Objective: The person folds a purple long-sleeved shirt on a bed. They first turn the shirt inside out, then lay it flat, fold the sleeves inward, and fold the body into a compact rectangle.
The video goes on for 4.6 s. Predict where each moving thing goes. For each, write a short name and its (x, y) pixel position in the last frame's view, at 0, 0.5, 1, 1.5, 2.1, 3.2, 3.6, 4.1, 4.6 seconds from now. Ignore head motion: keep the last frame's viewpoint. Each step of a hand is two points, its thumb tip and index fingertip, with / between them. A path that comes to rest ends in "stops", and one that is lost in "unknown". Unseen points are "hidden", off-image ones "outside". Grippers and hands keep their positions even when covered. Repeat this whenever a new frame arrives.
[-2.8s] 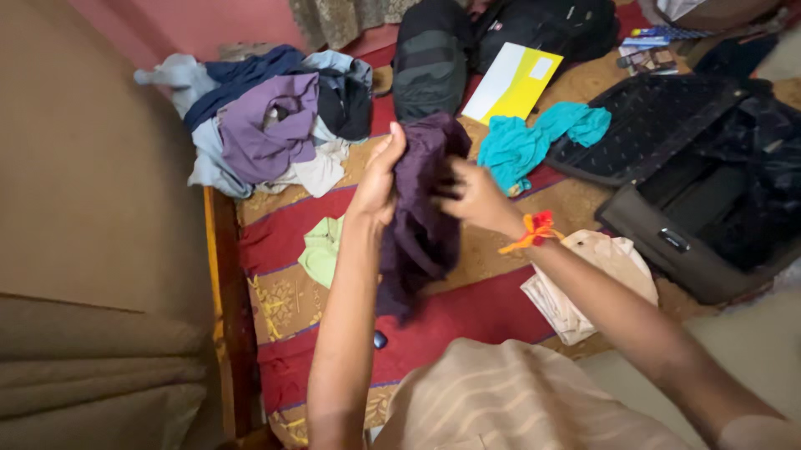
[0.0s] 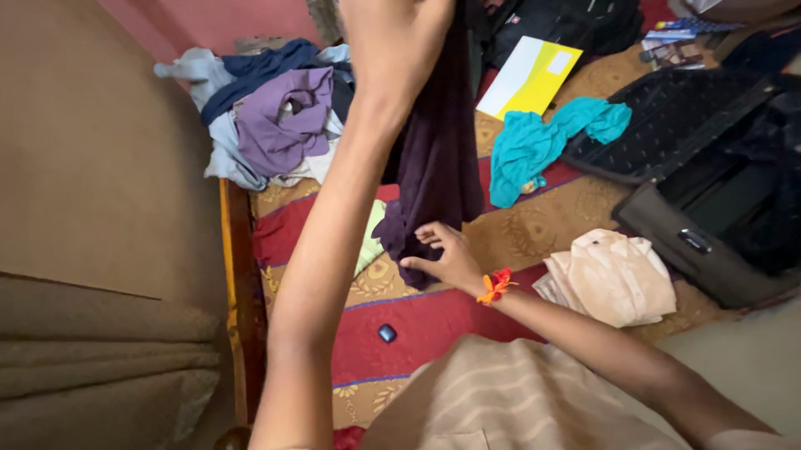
dark purple long-sleeved shirt: (438, 156) (416, 138) (384, 122) (475, 236) (496, 179) (456, 227) (448, 224) (446, 236) (444, 247)
right hand: (401, 256)/(417, 232) (415, 224)/(424, 208) (457, 182)/(454, 173) (468, 152)/(455, 136) (521, 153)/(529, 138) (564, 178)/(565, 164) (451, 214)/(444, 201) (478, 178)/(475, 171) (458, 186)/(458, 173)

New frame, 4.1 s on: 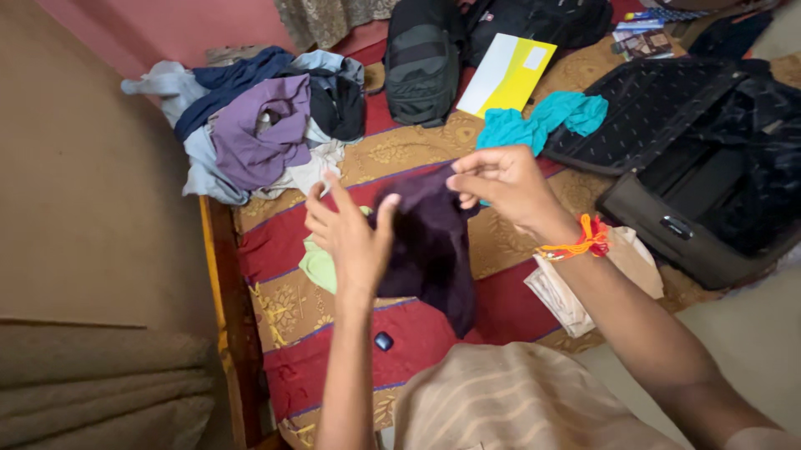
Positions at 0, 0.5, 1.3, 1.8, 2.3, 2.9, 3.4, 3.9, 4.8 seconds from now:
dark purple long-sleeved shirt: (428, 244) (427, 255) (445, 231) (455, 245) (462, 254) (462, 289) (450, 269) (453, 282) (463, 292)
left hand: (392, 192)/(357, 178) (399, 174)/(405, 162) (399, 210)/(380, 139) (414, 236)/(447, 218) (428, 242)/(448, 197) (436, 260)/(444, 214) (429, 259)/(432, 232) (455, 240)/(455, 217) (444, 257)/(465, 237)
right hand: (455, 183)/(451, 177) (435, 193)/(434, 180) (495, 170)/(491, 164) (497, 182)/(490, 178) (511, 200)/(492, 196) (471, 243)/(471, 239) (472, 237)/(472, 237) (483, 245)/(484, 246) (460, 241)/(453, 221)

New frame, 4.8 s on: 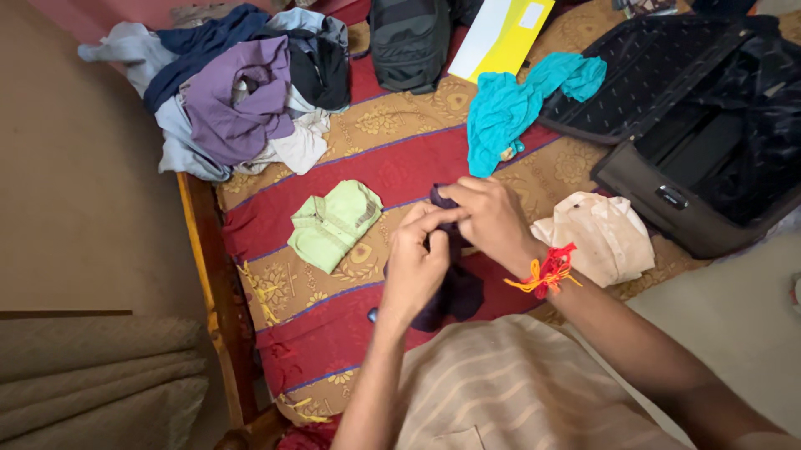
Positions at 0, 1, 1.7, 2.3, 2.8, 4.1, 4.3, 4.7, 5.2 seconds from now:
dark purple long-sleeved shirt: (456, 269) (459, 250) (446, 260) (435, 261) (450, 263) (456, 257) (455, 257) (453, 267) (447, 265)
left hand: (435, 234)/(457, 212) (430, 214)/(422, 224) (433, 227)/(430, 242) (438, 245)/(418, 215) (436, 239)/(430, 236) (456, 239)/(441, 193) (446, 263)/(427, 187) (454, 256)/(439, 204) (423, 220)/(437, 228)
right hand: (451, 214)/(443, 193) (473, 185)/(492, 194) (450, 232)/(449, 208) (450, 226)/(448, 205) (462, 233)/(467, 224) (478, 208)/(456, 175) (466, 230)/(456, 197) (461, 224)/(471, 218) (453, 236)/(464, 208)

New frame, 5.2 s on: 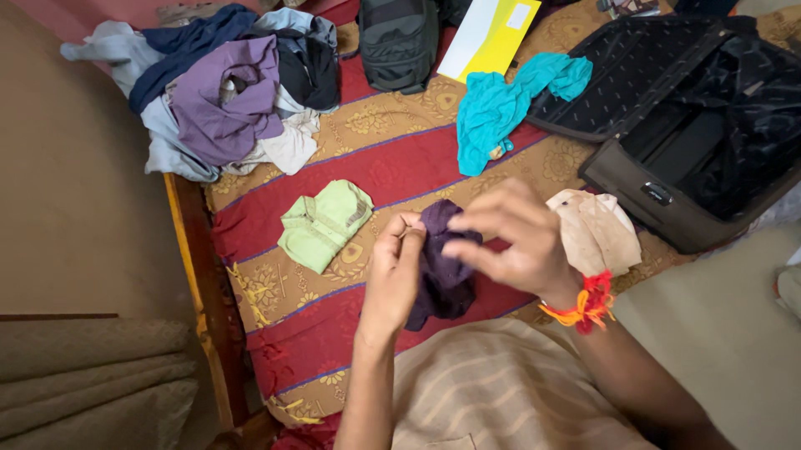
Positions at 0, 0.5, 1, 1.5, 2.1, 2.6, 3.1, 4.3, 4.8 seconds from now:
dark purple long-sleeved shirt: (442, 265) (447, 253) (456, 259) (439, 267) (411, 253) (445, 277) (454, 256) (487, 251) (457, 202)
left hand: (418, 221)/(432, 228) (425, 219)/(408, 228) (434, 282)/(439, 249) (429, 240)/(422, 236) (358, 216)/(354, 232) (414, 231)/(416, 254) (450, 235)/(427, 205) (458, 223)/(451, 184) (408, 157)/(402, 130)
right hand: (448, 236)/(458, 208) (482, 209)/(475, 201) (478, 212)/(471, 212) (466, 238)/(464, 203) (457, 273)/(456, 266) (441, 262)/(443, 243) (496, 195)/(489, 196) (514, 183)/(475, 172) (506, 132)/(507, 113)

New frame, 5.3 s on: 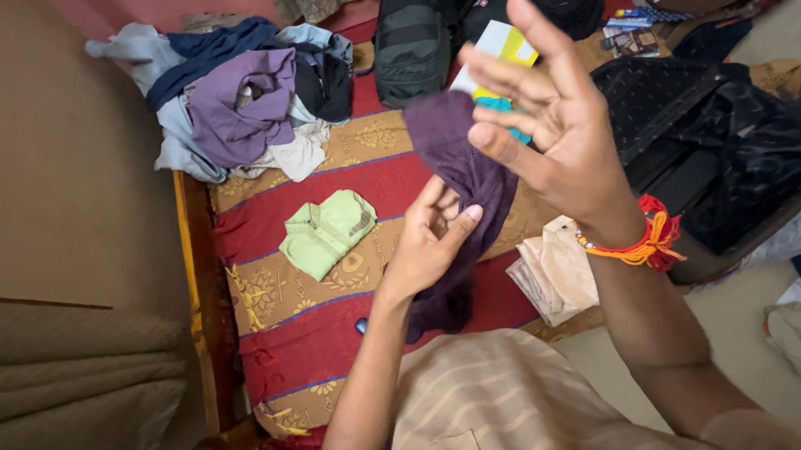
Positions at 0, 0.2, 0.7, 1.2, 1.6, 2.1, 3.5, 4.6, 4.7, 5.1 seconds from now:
dark purple long-sleeved shirt: (473, 200) (470, 199) (452, 223) (466, 255) (457, 248) (483, 211) (455, 249) (407, 157) (373, 138) (439, 188)
left hand: (477, 211)/(470, 160) (469, 220)/(459, 163) (403, 174)/(440, 153) (484, 235)/(471, 209) (462, 200)/(455, 189) (473, 177)/(448, 185) (449, 159)/(453, 151) outside outside (243, 142)/(166, 129)
right hand: (482, 124)/(517, 18) (508, 130)/(517, 73) (505, 179)/(503, 159) (506, 191)/(498, 176) (488, 210)/(488, 180) (504, 160)/(529, 164) (503, 173)/(501, 143) (438, 239)/(439, 220) (443, 227)/(446, 220) (451, 126)/(447, 126)

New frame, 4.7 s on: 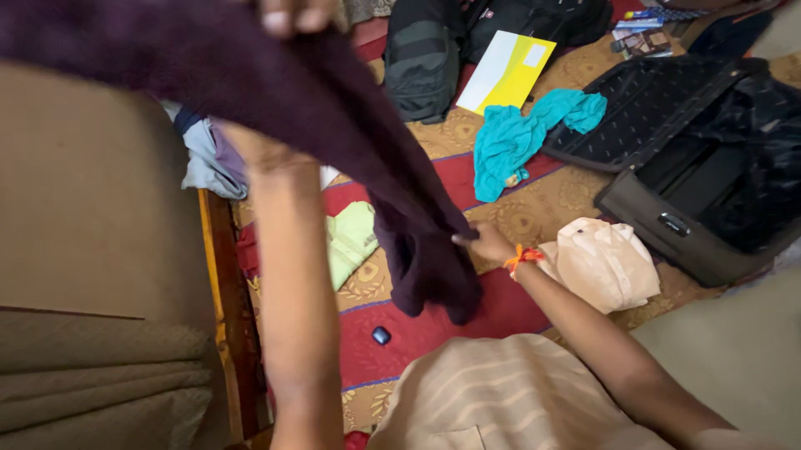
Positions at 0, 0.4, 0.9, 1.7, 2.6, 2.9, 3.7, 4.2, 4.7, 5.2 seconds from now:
dark purple long-sleeved shirt: (376, 156) (442, 200) (455, 173) (439, 223) (462, 229) (465, 199) (506, 238) (508, 242) (468, 220) (440, 220)
left hand: (217, 34)/(242, 5) (255, 168)/(186, 160) (381, 180)/(407, 154) (419, 242)/(396, 164) (446, 200)/(437, 193) (522, 293)/(529, 250) (436, 230)/(440, 186) (445, 223)/(443, 207) (435, 184)/(419, 161) (461, 209)/(434, 185)
right hand: (455, 239)/(458, 232) (450, 140)/(445, 140) (482, 174)/(490, 137) (435, 165)/(426, 149) (447, 213)/(459, 205) (459, 221)/(464, 208) (495, 218)/(495, 192) (485, 234)/(485, 200) (499, 199)/(489, 173) (466, 188)/(465, 173)

